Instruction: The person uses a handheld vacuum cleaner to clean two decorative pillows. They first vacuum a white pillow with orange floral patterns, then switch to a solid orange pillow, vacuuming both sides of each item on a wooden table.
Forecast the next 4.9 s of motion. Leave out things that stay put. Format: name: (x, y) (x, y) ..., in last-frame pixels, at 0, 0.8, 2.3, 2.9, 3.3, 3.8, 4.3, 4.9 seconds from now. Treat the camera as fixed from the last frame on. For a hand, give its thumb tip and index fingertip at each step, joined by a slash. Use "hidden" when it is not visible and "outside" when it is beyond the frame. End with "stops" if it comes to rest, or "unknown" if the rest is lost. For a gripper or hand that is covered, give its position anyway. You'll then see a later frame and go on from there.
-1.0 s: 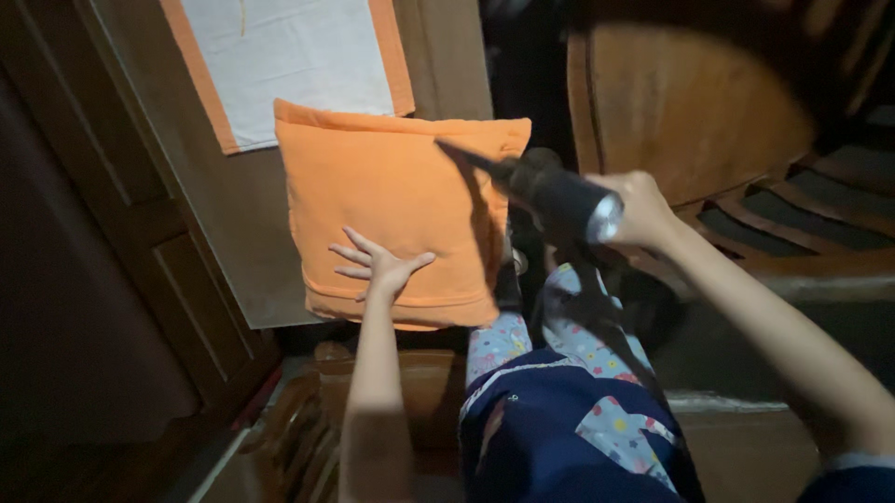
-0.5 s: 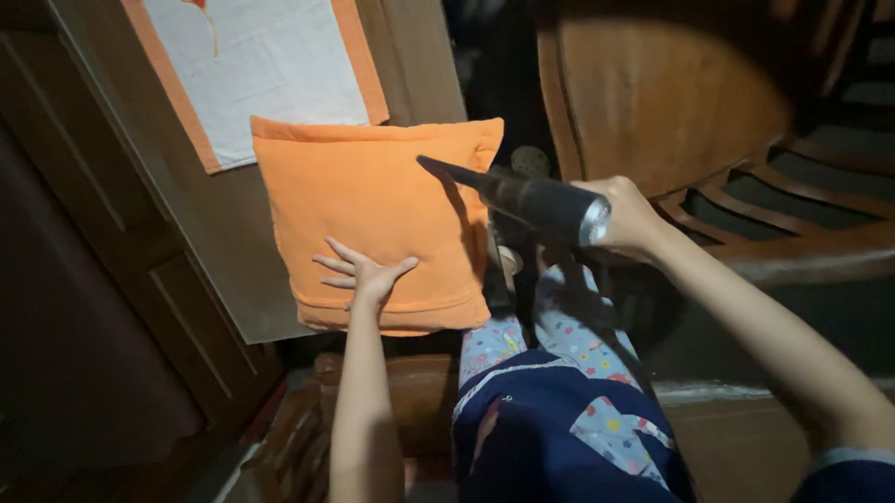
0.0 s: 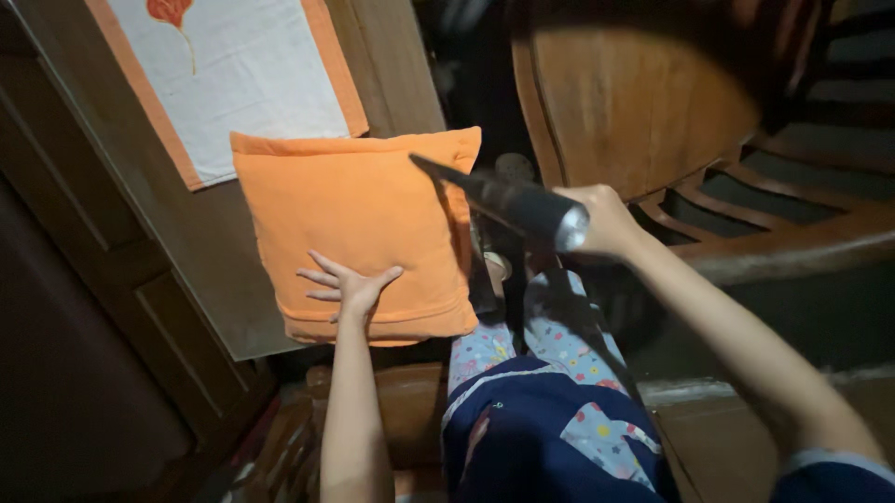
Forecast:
orange pillow: (361, 235) (361, 235) (361, 235) (361, 235) (375, 217) (343, 249) (279, 240) (279, 229)
black handheld vacuum cleaner: (520, 207) (503, 272) (510, 236) (543, 171) (547, 187) (501, 224) (449, 270) (339, 353)
left hand: (402, 267)/(310, 253) (433, 234)/(364, 198) (439, 229)/(367, 194) (320, 180)/(264, 179) (250, 134)/(263, 138) (245, 182)/(266, 190) (198, 245)/(219, 242) (204, 264)/(229, 251)
right hand: (558, 239)/(547, 195) (513, 315)/(529, 272) (502, 264)/(508, 238) (541, 217)/(545, 202) (545, 228)/(550, 213) (506, 271)/(505, 257) (465, 328)/(466, 302) (370, 396)/(369, 364)

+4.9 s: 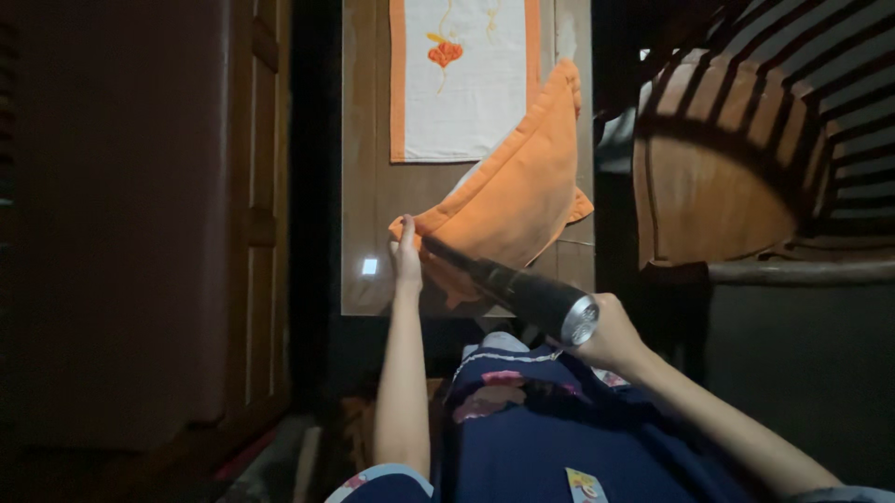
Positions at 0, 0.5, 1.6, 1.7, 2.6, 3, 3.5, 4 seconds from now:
black handheld vacuum cleaner: (531, 296) (534, 275) (569, 255) (587, 224) (614, 204) (630, 178) stops
right hand: (551, 337)/(553, 313) (565, 317)/(559, 281) (604, 288)/(599, 243) (609, 265)/(614, 225) (629, 244)/(641, 213) (639, 224)/(657, 190) (637, 214)/(654, 189) (634, 217)/(652, 194)

